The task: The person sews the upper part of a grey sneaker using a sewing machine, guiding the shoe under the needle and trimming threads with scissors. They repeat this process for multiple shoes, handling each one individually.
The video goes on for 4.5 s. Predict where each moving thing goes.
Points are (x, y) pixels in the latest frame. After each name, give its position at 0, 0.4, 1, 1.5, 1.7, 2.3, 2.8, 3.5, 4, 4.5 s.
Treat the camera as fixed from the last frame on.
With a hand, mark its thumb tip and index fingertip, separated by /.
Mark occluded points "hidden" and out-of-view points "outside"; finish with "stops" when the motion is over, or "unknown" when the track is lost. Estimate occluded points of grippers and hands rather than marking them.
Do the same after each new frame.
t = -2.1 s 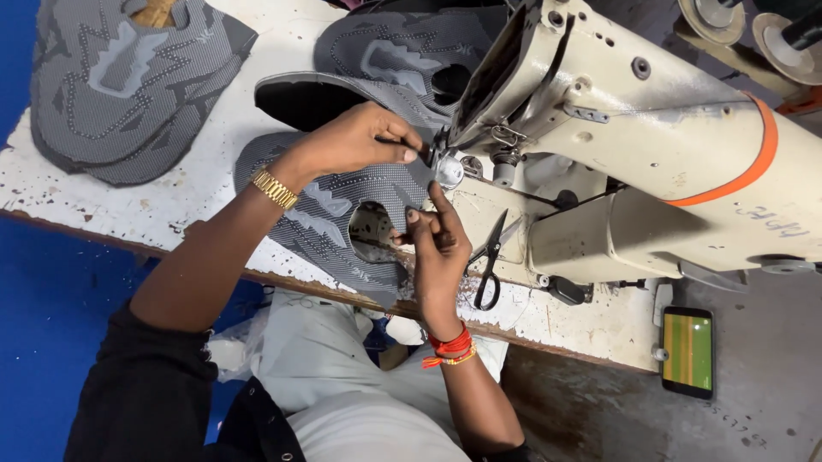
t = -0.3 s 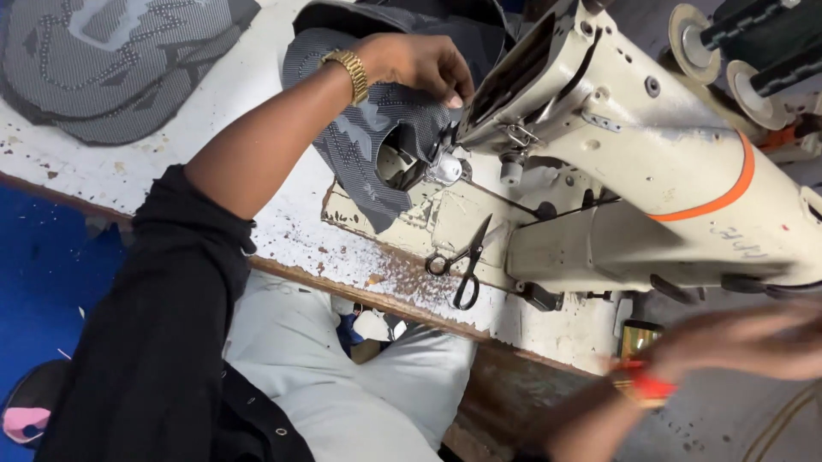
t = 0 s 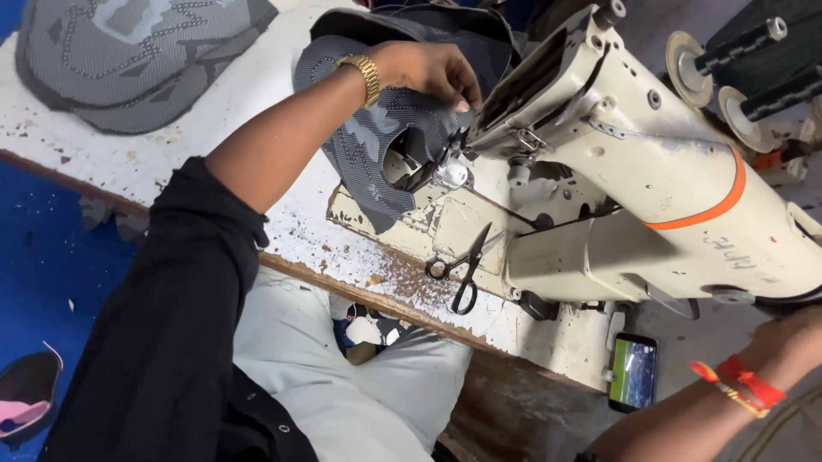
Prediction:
grey knit sneaker upper: (372, 135) (370, 139) (359, 141) (364, 216) (368, 216) (367, 218) (371, 223) (351, 198) (360, 169) (383, 122)
grey sneaker upper with black lining: (372, 26) (372, 26) (372, 26) (372, 26) (372, 26) (372, 26) (372, 26) (366, 61) (375, 71) (375, 71)
left hand: (464, 115)/(476, 107) (462, 116)/(472, 108) (454, 115)/(459, 110) (394, 137)/(403, 104) (388, 139)/(390, 105) (379, 139)/(375, 105) (386, 136)/(385, 107) (451, 99)/(462, 60) (396, 222)/(401, 221) (411, 159)/(416, 145)

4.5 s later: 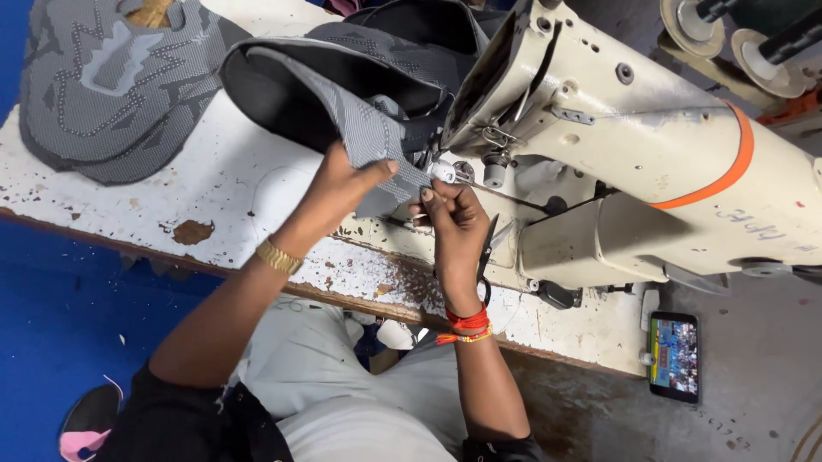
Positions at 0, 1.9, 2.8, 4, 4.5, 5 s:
grey knit sneaker upper: (357, 128) (347, 131) (345, 205) (341, 147) (337, 148) (330, 141)
left hand: (390, 165)/(394, 149) (379, 149)/(382, 125) (403, 230)/(411, 242) (406, 164)/(406, 184) (402, 153)/(405, 157) (369, 143)/(365, 131)
right hand: (431, 194)/(431, 185) outside (435, 233)/(435, 218) (625, 266)/(643, 259) outside outside

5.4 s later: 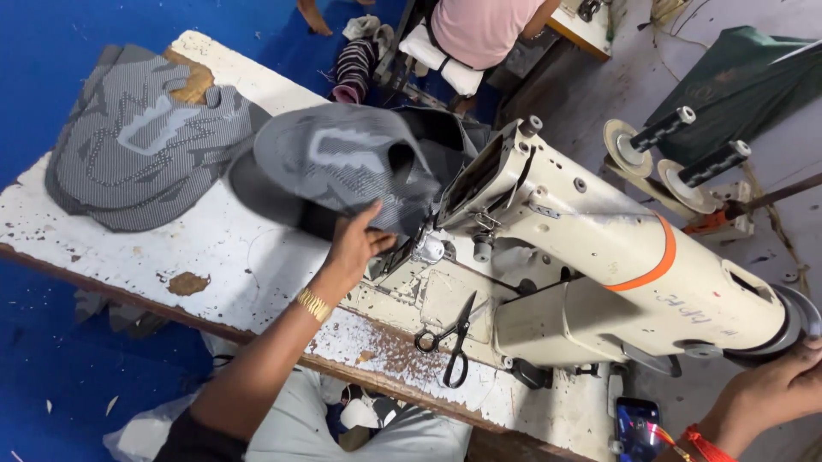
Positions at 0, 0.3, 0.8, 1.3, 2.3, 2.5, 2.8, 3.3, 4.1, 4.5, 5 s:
grey knit sneaker upper: (347, 160) (337, 177) (346, 172) (301, 172) stops
grey knit sneaker upper: (154, 135) (154, 135) (154, 135) (146, 135) (194, 275) (251, 330) (235, 362) (288, 336) (285, 282) stops
sewing machine handwheel: (781, 336) (798, 339) (783, 340) hidden hidden hidden hidden hidden hidden hidden hidden
left hand: (381, 204)/(386, 206) (349, 220)/(326, 215) (340, 204)/(337, 206) (136, 143)/(75, 129) (100, 300)/(83, 258) (175, 340)/(172, 312) (171, 355)/(187, 323) (347, 287)/(344, 253) (364, 247)/(366, 239) (364, 242)/(363, 233) (363, 221)/(367, 215)
right hand: (811, 354)/(782, 340) outside/(801, 341) (768, 365)/(779, 370) (370, 336)/(374, 309) (364, 316)/(371, 276) (359, 310)/(360, 286) (345, 325)/(348, 303) (359, 323)/(372, 303) (355, 299)/(375, 274) (348, 289)/(370, 264) (367, 274)/(370, 263)

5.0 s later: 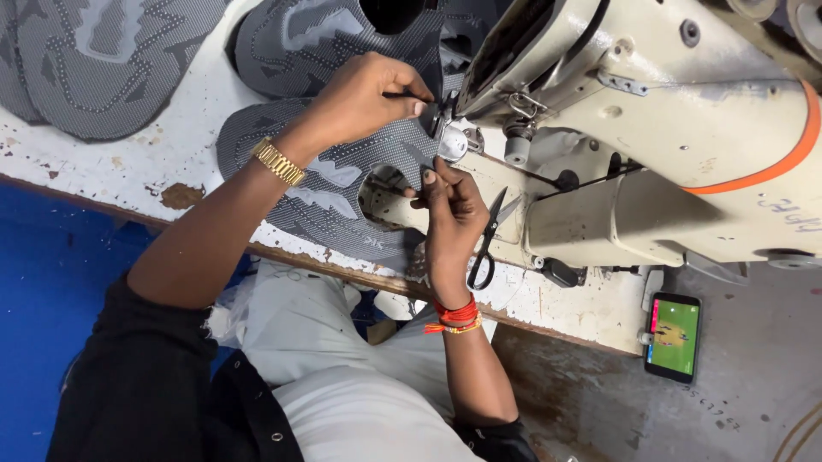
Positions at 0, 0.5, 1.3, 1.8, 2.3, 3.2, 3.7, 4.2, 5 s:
grey knit sneaker upper: (334, 180) (338, 147) (345, 101) (356, 74) (354, 82) (355, 186) (379, 202) (379, 193) (358, 169)
left hand: (422, 107)/(426, 98) (434, 89)/(433, 79) (465, 78)/(453, 68) (476, 61)/(481, 53) (474, 64)/(478, 56) (387, 87)/(394, 56) (379, 102)/(374, 69) (370, 129)/(329, 70) (353, 140)/(329, 82)
right hand: (431, 175)/(432, 161) (435, 165)/(436, 151) (596, 226)/(602, 213) unknown

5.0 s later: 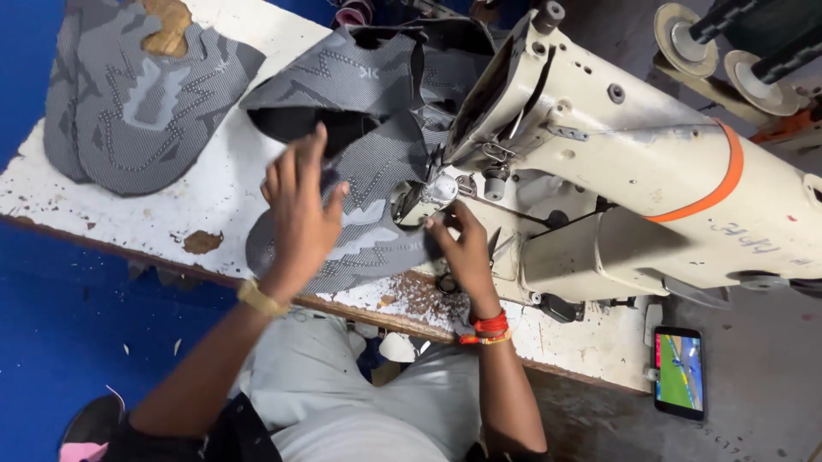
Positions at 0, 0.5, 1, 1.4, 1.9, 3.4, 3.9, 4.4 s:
grey knit sneaker upper: (360, 212) (353, 235) (349, 154) (370, 136) (389, 128) (372, 113) (371, 115) (342, 140)
left hand: (355, 186)/(333, 137) (397, 313)/(411, 296) (379, 180)/(374, 159) (388, 164)/(389, 135) (397, 145)/(399, 125) (376, 138)/(384, 105) (377, 140)/(385, 107) (372, 169)/(360, 127)
right hand: (433, 220)/(445, 203) (439, 236)/(443, 223) (437, 209)/(435, 202) (432, 211)/(434, 200) (424, 214)/(432, 189) unknown

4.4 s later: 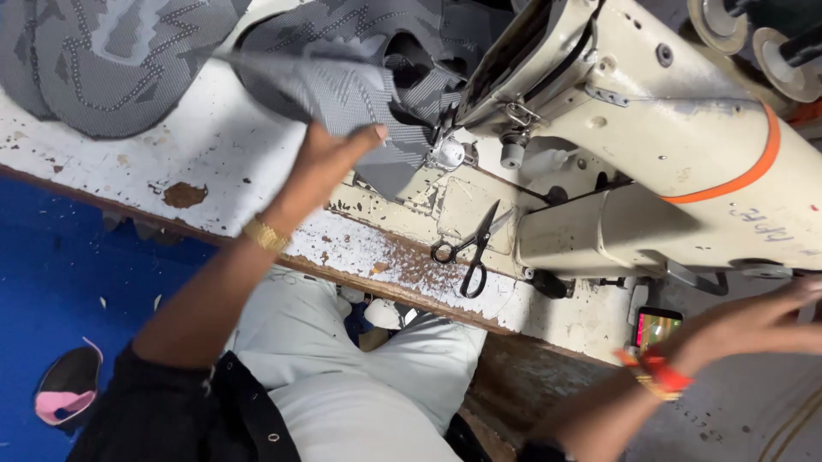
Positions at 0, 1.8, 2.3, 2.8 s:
grey knit sneaker upper: (353, 100) (350, 109) (352, 103) (340, 75)
sewing machine handwheel: hidden hidden outside (814, 282)
left hand: (386, 135)/(373, 86) (397, 127)/(404, 133) (402, 119)/(406, 131) (402, 107)/(404, 94)
right hand: (816, 284)/outside (494, 209)/(493, 199) outside outside

